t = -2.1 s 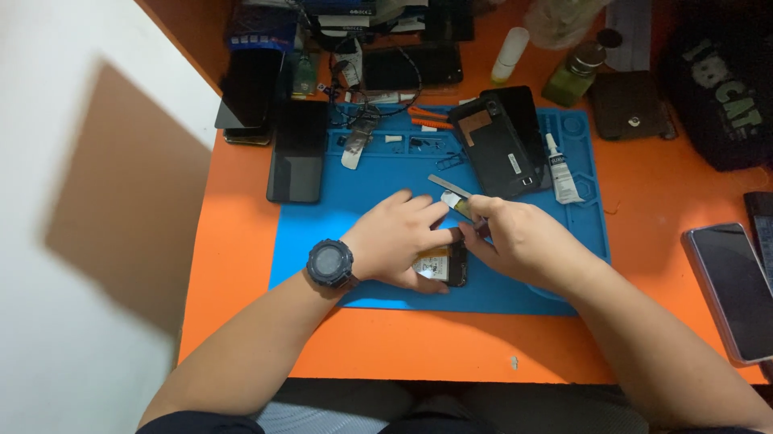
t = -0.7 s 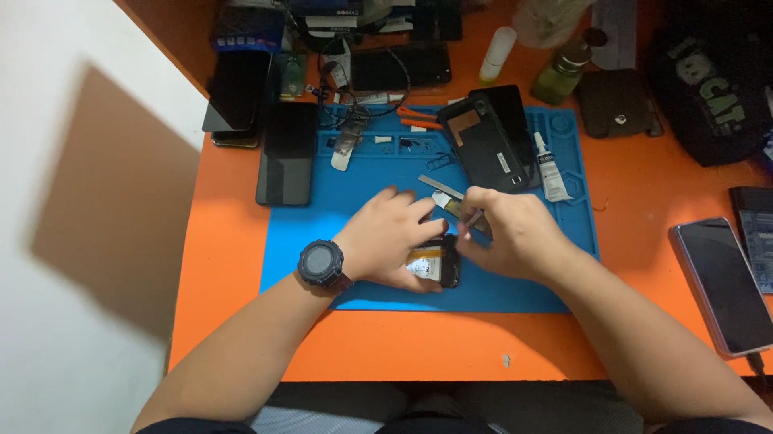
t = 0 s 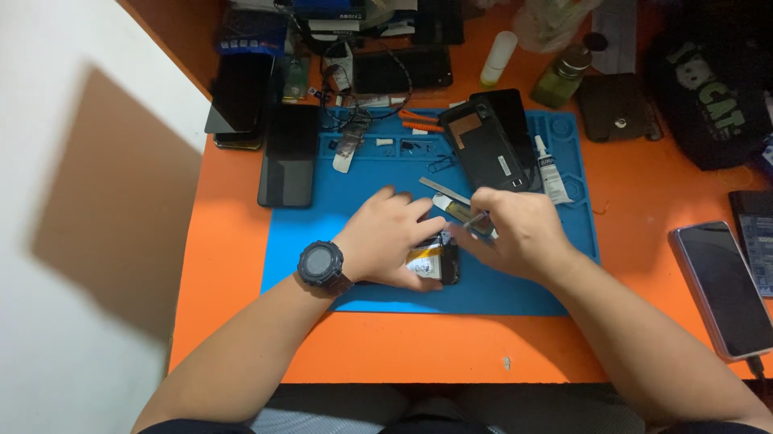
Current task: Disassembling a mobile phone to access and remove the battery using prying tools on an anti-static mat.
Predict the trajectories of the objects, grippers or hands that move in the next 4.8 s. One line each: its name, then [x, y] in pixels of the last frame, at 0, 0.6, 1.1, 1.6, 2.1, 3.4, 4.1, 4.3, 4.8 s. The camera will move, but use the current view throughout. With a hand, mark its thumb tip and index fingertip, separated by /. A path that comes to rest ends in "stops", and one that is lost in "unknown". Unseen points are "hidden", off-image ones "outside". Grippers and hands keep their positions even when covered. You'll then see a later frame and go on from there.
left hand: [440, 289]/[440, 228] [437, 288]/[438, 228] [438, 289]/[437, 228] [435, 260]/[430, 223] [440, 257]/[431, 225] [436, 252]/[432, 227] [433, 241]/[426, 217] [435, 242]/[426, 222] [439, 238]/[430, 220]
right hand: [454, 226]/[478, 221] [462, 227]/[469, 219] [461, 226]/[466, 228] [452, 221]/[464, 222] [448, 228]/[462, 223] [459, 221]/[460, 216] [450, 231]/[455, 213] [455, 230]/[462, 216] [467, 206]/[492, 190]

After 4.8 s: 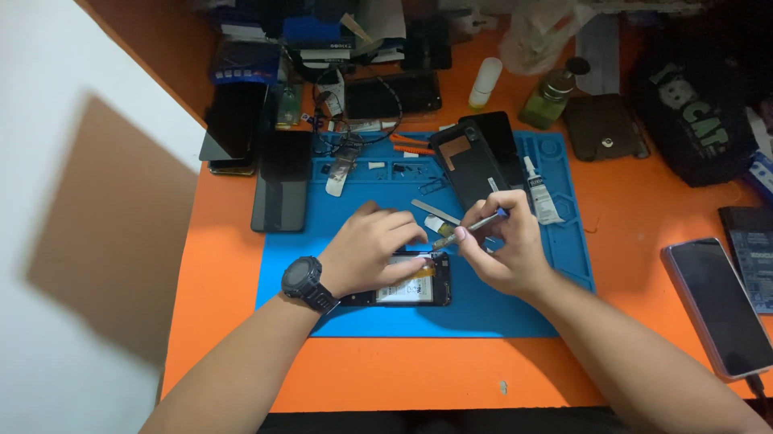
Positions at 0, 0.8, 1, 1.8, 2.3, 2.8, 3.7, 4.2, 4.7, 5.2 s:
thin metal screwdriver with blue cap: [469, 229] [477, 229] [474, 230] [472, 240] [477, 248] [460, 237] [451, 242] [445, 250] [435, 254] [441, 246]
left hand: [432, 260]/[422, 242] [431, 283]/[425, 247] [429, 272]/[425, 246] [423, 294]/[419, 247] [421, 296]/[417, 246] [420, 256]/[413, 250] [423, 311]/[423, 249] [424, 311]/[421, 252] [430, 295]/[420, 248] [436, 257]/[435, 255]
right hand: [458, 229]/[482, 212] [460, 229]/[470, 219] [459, 228]/[470, 222] [473, 243]/[492, 238] [467, 251]/[465, 248] [459, 245]/[454, 227] [445, 248]/[448, 220] [436, 254]/[441, 237] [439, 261]/[430, 251] [439, 253]/[435, 238]

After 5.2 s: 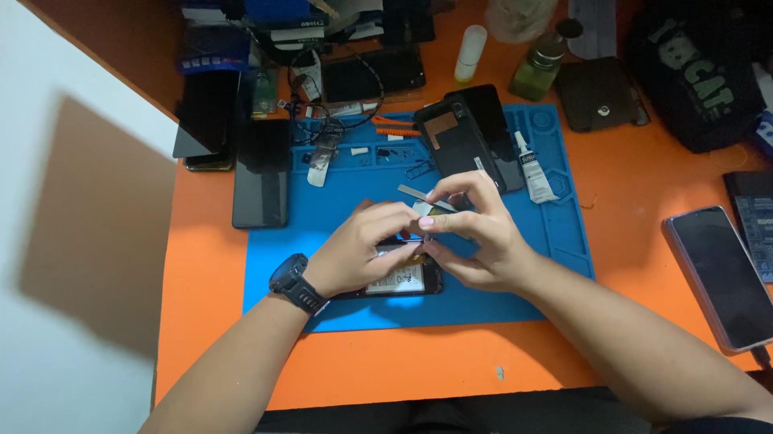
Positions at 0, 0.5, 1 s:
left hand: [423, 245]/[422, 242] [425, 253]/[413, 251] [422, 300]/[425, 231]

